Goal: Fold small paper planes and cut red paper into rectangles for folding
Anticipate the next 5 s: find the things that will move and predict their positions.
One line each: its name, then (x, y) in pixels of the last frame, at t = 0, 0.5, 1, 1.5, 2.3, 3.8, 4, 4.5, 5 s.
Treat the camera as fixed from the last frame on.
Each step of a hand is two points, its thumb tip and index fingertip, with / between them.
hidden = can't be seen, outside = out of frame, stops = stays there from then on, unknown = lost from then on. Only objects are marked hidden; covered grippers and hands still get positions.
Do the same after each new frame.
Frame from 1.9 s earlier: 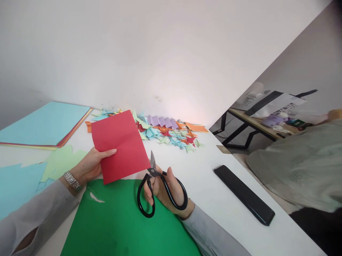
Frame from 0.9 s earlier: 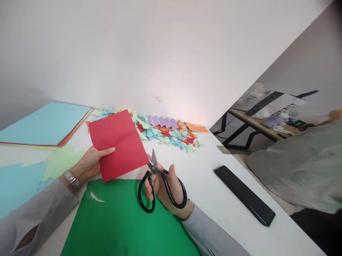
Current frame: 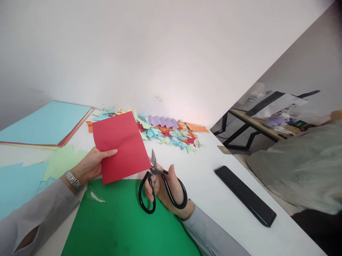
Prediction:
red paper sheet: (121, 147) (121, 149) (121, 149) (120, 148) (122, 153) (124, 153) (124, 155) stops
left hand: (120, 150)/(119, 138) (120, 151)/(119, 138) (120, 151)/(119, 139) (119, 150)/(119, 138) (121, 154)/(123, 145) (121, 154)/(124, 147) (117, 152)/(122, 146) (117, 150)/(120, 141) (120, 151)/(121, 142)
right hand: (172, 161)/(141, 158) (169, 162)/(139, 167) (171, 162)/(145, 171) (171, 161)/(148, 174) (168, 163)/(148, 180) (168, 164)/(142, 168) (169, 163)/(143, 171) (168, 166)/(143, 173) (168, 163)/(150, 178)

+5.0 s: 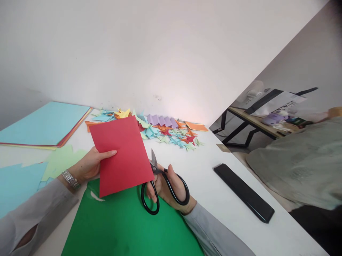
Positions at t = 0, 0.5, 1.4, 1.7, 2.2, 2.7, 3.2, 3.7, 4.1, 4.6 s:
red paper sheet: (121, 155) (120, 153) (121, 154) (122, 159) (122, 157) (125, 166) stops
left hand: (119, 151)/(120, 141) (118, 149)/(118, 137) (119, 150)/(120, 141) (120, 153)/(122, 145) (120, 152)/(121, 143) (118, 150)/(121, 148) (120, 151)/(122, 146) stops
right hand: (168, 161)/(149, 177) (170, 160)/(151, 174) (170, 160)/(152, 177) (169, 160)/(143, 172) (171, 159)/(149, 173) (169, 158)/(141, 162) (169, 159)/(147, 170) (170, 159)/(148, 171) (170, 159)/(144, 167) (171, 160)/(150, 176)

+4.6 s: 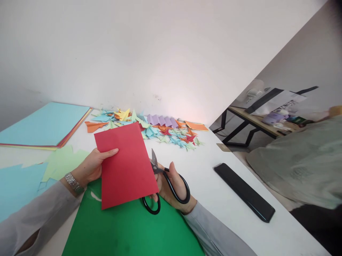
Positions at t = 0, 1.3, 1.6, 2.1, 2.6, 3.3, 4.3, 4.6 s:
red paper sheet: (125, 164) (126, 165) (124, 168) (125, 167) (128, 173) (128, 177) (128, 177) (129, 174)
right hand: (171, 160)/(150, 176) (172, 158)/(147, 165) (170, 160)/(148, 167) (172, 161)/(149, 166) (170, 158)/(145, 156) (169, 157)/(145, 161) (169, 157)/(143, 162) (172, 157)/(151, 162)

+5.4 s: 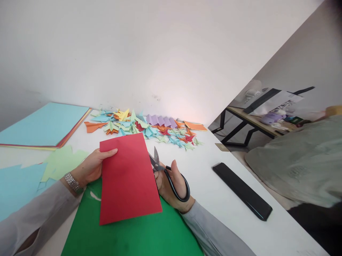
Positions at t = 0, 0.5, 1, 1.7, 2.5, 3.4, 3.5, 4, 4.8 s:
red paper sheet: (128, 178) (126, 183) (127, 181) (125, 186) (125, 189) (127, 189) (126, 189) (126, 193) (126, 194)
left hand: (120, 151)/(124, 149) (121, 153)/(125, 152) (122, 153)/(125, 151) (123, 154)/(126, 152) (120, 151)/(124, 152) (121, 151)/(123, 152) (122, 152)/(123, 153) (123, 153)/(124, 155) (124, 154)/(124, 156)
right hand: (172, 159)/(151, 164) (171, 159)/(153, 177) (170, 158)/(148, 166) (170, 158)/(147, 169) (172, 157)/(144, 165) (172, 158)/(152, 171) (172, 158)/(152, 173) (172, 158)/(153, 170) (172, 158)/(154, 168)

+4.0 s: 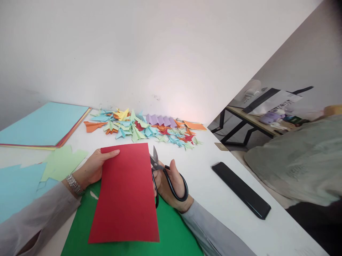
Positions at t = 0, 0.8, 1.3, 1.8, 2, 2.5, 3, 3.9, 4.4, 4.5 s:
black-handled scissors: (162, 176) (163, 174) (162, 175) (166, 171) (164, 173) (164, 173) (165, 172) (200, 173) (203, 176) (203, 176)
red paper sheet: (126, 192) (126, 194) (123, 201) (124, 194) (124, 194) (122, 196) (123, 197) (126, 196) (139, 198) (141, 195)
left hand: (123, 153)/(123, 155) (124, 153)/(123, 156) (125, 156)/(127, 158) (123, 153)/(123, 156) (124, 154)/(123, 157) (125, 157)/(125, 156) (126, 159)/(124, 157) (124, 160)/(120, 161) (130, 160)/(132, 164) (129, 158)/(133, 162)
right hand: (171, 157)/(153, 169) (171, 157)/(154, 168) (172, 159)/(153, 170) (176, 153)/(150, 150) (174, 155)/(147, 154) (174, 157)/(152, 171) (170, 156)/(153, 155) (196, 173)/(202, 167) (172, 169)/(170, 162) (153, 172)/(155, 169)

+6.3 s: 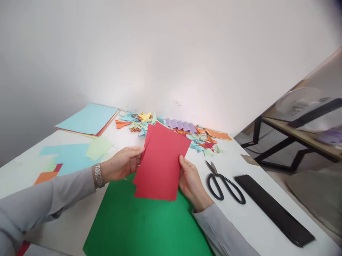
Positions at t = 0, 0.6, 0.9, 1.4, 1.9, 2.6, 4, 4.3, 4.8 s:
red paper sheet: (162, 162) (162, 165) (163, 164) (163, 165) (163, 164) (164, 163) (159, 154) stops
red paper sheet: (145, 154) (113, 160) (89, 163) (104, 151) (94, 148) (98, 146) stops
left hand: (149, 149)/(154, 153) (105, 146)/(101, 146) (81, 149)/(80, 152) (101, 135)/(95, 138) (84, 135)/(82, 142) (137, 150)/(149, 139) (144, 153)/(144, 157) (142, 154)/(144, 153) (148, 158)/(151, 147)
right hand: (178, 154)/(173, 156) (178, 154)/(173, 156) (178, 154)/(174, 155) (177, 154)/(174, 155) (178, 154)/(173, 155) (179, 152)/(173, 155) (170, 156)/(174, 154) (168, 151)/(174, 147) (169, 154)/(174, 151)

